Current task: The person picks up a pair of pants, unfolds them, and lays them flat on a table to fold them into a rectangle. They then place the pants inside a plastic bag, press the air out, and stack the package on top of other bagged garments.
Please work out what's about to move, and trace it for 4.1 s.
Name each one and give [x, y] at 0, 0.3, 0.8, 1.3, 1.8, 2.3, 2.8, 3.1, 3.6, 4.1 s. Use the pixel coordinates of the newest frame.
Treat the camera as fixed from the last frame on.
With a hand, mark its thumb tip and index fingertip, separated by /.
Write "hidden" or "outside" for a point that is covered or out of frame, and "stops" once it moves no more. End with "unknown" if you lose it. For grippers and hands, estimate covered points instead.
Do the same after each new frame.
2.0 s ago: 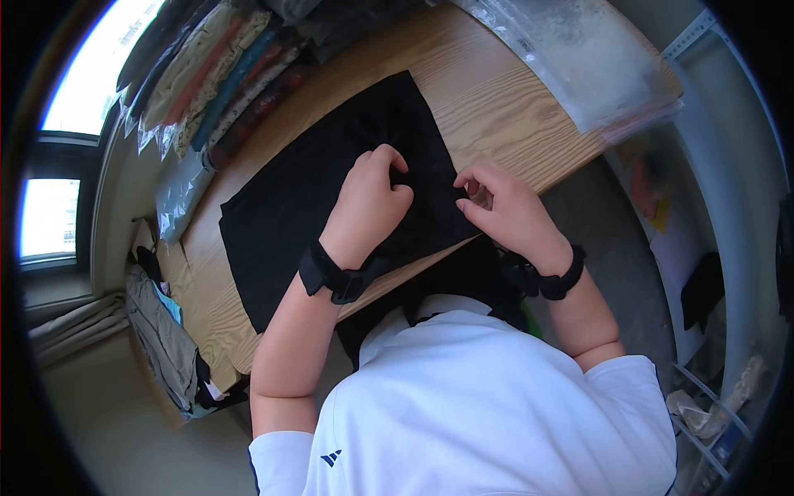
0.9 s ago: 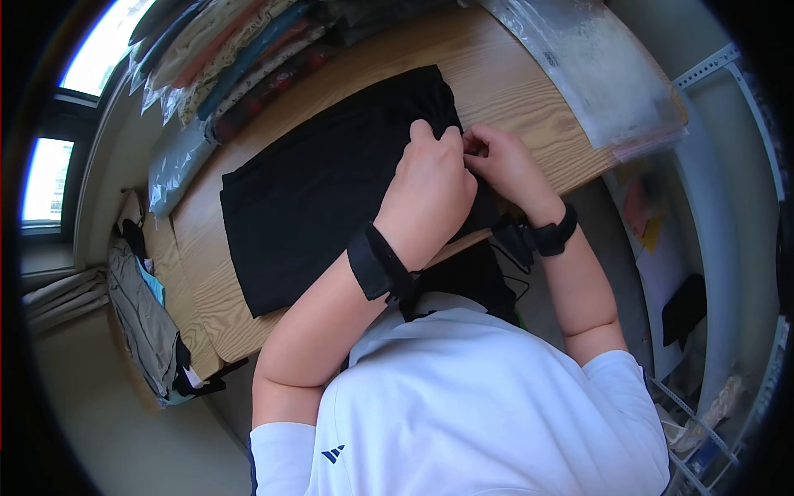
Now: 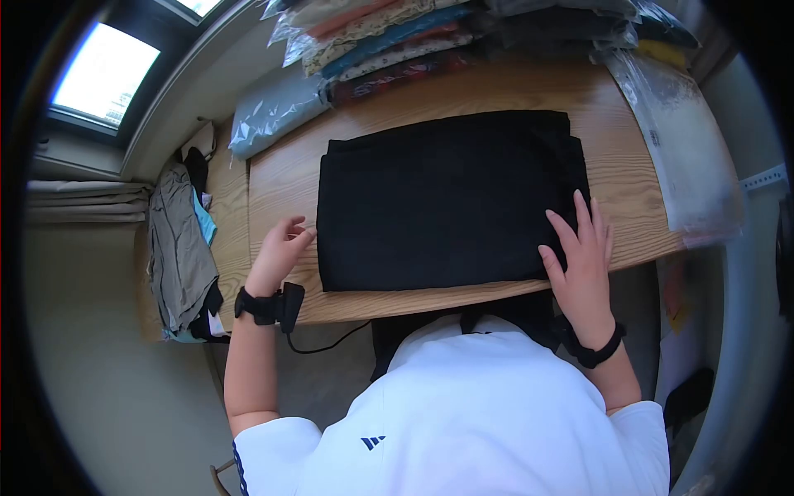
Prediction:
black pants: [449, 201] [440, 203] [387, 213] [385, 211] [468, 184] [465, 191] stops
clear plastic bag: [680, 149] [680, 149] [680, 149] [680, 149] [680, 149] [680, 149] [680, 149] [680, 149] [693, 144] [683, 120]
left hand: [310, 230]/[302, 219] [330, 225]/[331, 220] [290, 256]/[297, 250] [281, 249]/[290, 214] [512, 187]/[491, 154] [409, 265]/[419, 238] [390, 271]/[395, 240] [378, 272]/[383, 245] [381, 276]/[387, 249] [399, 275]/[404, 235]
right hand: [548, 248]/[554, 214] [540, 240]/[545, 217] [488, 231]/[490, 207] [495, 234]/[495, 210] [500, 239]/[504, 200] [547, 245]/[543, 220] [570, 239]/[572, 200] [679, 173]/[689, 167] [690, 170]/[693, 171] [688, 163]/[678, 170]

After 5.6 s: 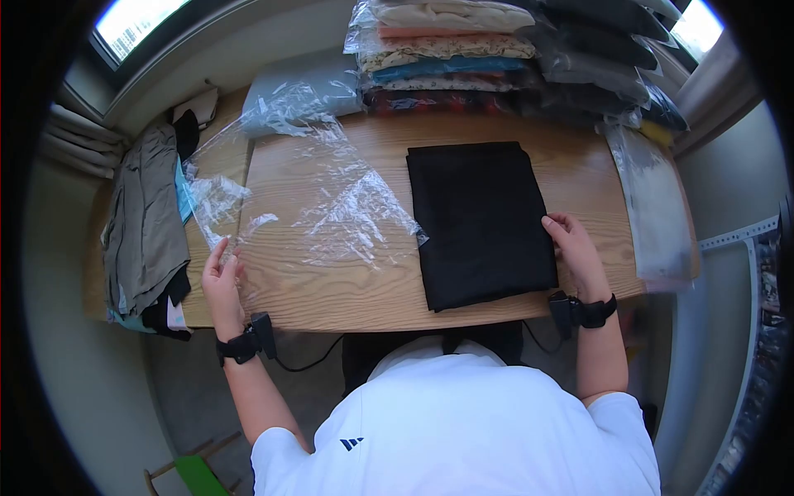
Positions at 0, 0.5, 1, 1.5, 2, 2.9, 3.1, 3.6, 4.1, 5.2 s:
black pants: [481, 223] [494, 235] [511, 244] [516, 234] [515, 232] [508, 235] [510, 235] [510, 240] [499, 251] [519, 233]
clear plastic bag: [304, 192] [316, 223] stops
left hand: [233, 260]/[226, 242] [203, 292]/[195, 273] [467, 329]/[489, 296] [513, 314]/[543, 286] [516, 307]/[548, 290] [503, 322]/[539, 304] [501, 315]/[535, 293] [501, 317]/[535, 292] [477, 321]/[510, 289] [532, 313]/[554, 285]
right hand: [545, 220]/[544, 217] [548, 245]/[543, 246] [562, 284]/[547, 301] [555, 279]/[546, 298] [536, 277]/[537, 284] [556, 232]/[559, 225] [585, 246]/[591, 219] [539, 309]/[538, 276] [540, 299]/[534, 281] [552, 254]/[579, 232]

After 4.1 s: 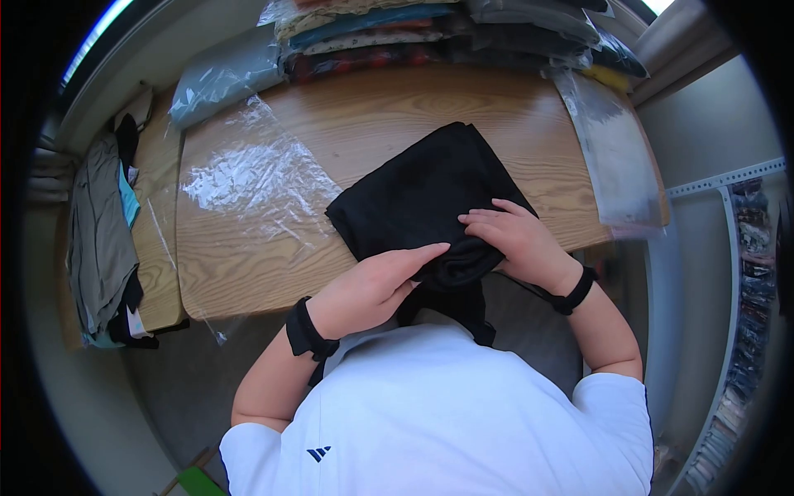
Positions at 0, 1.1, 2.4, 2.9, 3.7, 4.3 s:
black pants: [431, 205] [454, 184] [498, 190] [493, 207] [471, 215] [338, 259]
left hand: [411, 284]/[443, 244] [477, 270]/[499, 237] [512, 253]/[518, 199] [368, 272]/[373, 237] [253, 332]/[235, 295] [227, 307]/[220, 263]
right hand: [487, 254]/[476, 233] [496, 204]/[528, 179] [521, 195]/[501, 199] [505, 214]/[501, 195] [488, 215]/[484, 190] [388, 285]/[350, 256]

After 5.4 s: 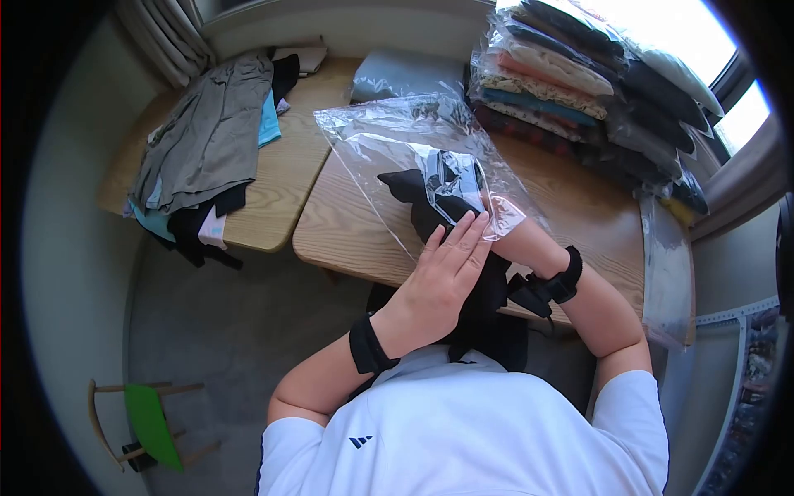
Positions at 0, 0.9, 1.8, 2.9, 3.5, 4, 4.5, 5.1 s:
black pants: [449, 229] [428, 212] [425, 215] [430, 230] [442, 215] [463, 223] [472, 223] [459, 208]
clear plastic bag: [428, 174] [424, 200] [422, 206] [427, 218] [432, 216] [448, 217] stops
left hand: [446, 278]/[486, 233] [441, 287]/[476, 247] [438, 302]/[475, 269] [417, 322]/[414, 330] [441, 323]/[439, 331] [456, 337]/[451, 342] [453, 334]/[452, 339] [462, 334]/[463, 337]
right hand: [468, 231]/[459, 202] [470, 190]/[458, 181] [473, 194]/[484, 180] [473, 219]/[463, 213] [481, 221]/[474, 220] [479, 244]/[467, 234] [501, 268]/[494, 260] [478, 259]/[471, 238]

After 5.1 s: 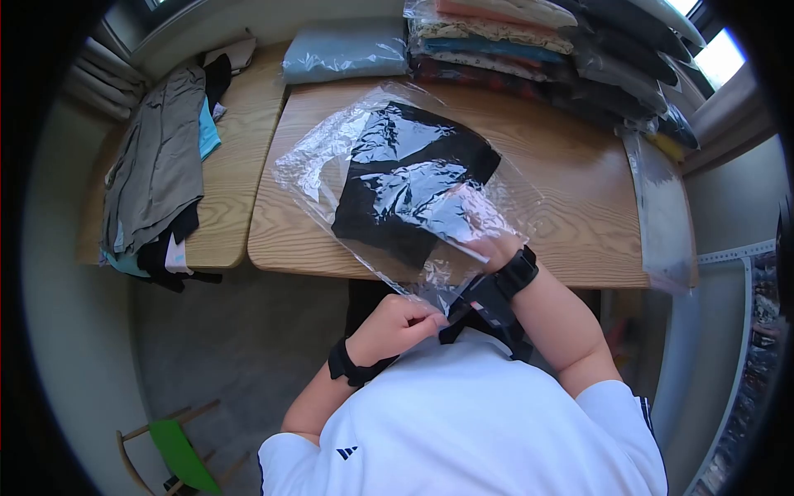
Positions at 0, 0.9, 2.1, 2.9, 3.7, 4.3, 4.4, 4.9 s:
black pants: [412, 180] [407, 190] [380, 165] [379, 164] [380, 164] [389, 187] [392, 188] [394, 193]
clear plastic bag: [409, 192] [407, 197] [398, 198] [397, 196] [396, 196] [408, 213] stops
left hand: [439, 321]/[441, 324] [432, 318]/[437, 321] [412, 324]/[419, 325] [409, 324]/[417, 324] [409, 323]/[417, 322] [403, 328]/[415, 327] [403, 329]/[413, 328] [402, 334]/[410, 335]
right hand: [444, 234]/[431, 211] [426, 268]/[425, 240] [423, 167]/[418, 145] [417, 163]/[408, 142] [415, 165]/[390, 140] [440, 212]/[435, 197] [435, 238]/[418, 217] [426, 242]/[388, 207]

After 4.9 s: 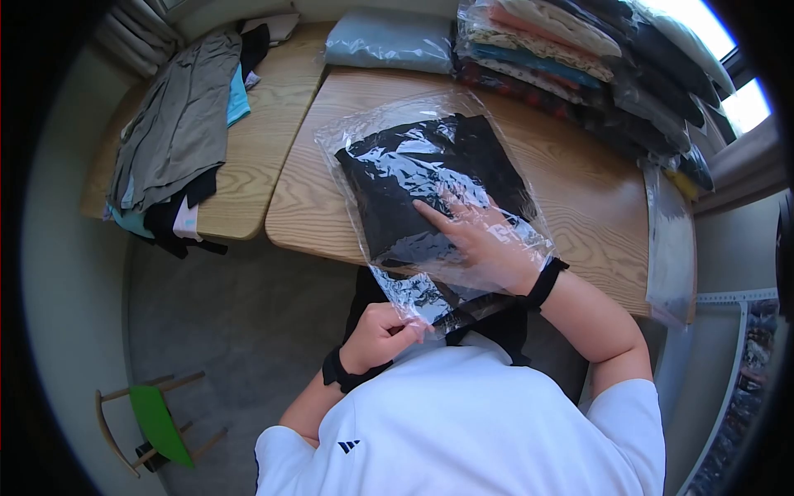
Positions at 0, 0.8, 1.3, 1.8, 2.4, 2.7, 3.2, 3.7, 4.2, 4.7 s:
black pants: [428, 188] [410, 153] [415, 171] [415, 171] [415, 171] [415, 171] [418, 177] [422, 195] [418, 190] [417, 189]
clear plastic bag: [437, 211] [425, 199] [422, 214] [424, 214] [431, 231] [425, 225] [420, 189] [426, 198] [421, 191] [421, 192]
left hand: [418, 329]/[425, 332] [404, 335]/[408, 338] [309, 251]/[329, 271] [337, 255]/[338, 274] [319, 256]/[316, 237] [339, 274]/[355, 254] [323, 249]/[338, 250] [319, 224]/[335, 246] [315, 225]/[331, 246] [407, 226]/[410, 176]
right hand: [453, 242]/[422, 201] [463, 188]/[465, 146] [558, 178]/[556, 194] [533, 241]/[532, 234] [548, 262]/[553, 230] [525, 262]/[501, 244] [532, 234]/[518, 246] [526, 207]/[522, 237] [425, 232]/[427, 190] [415, 224]/[410, 182]

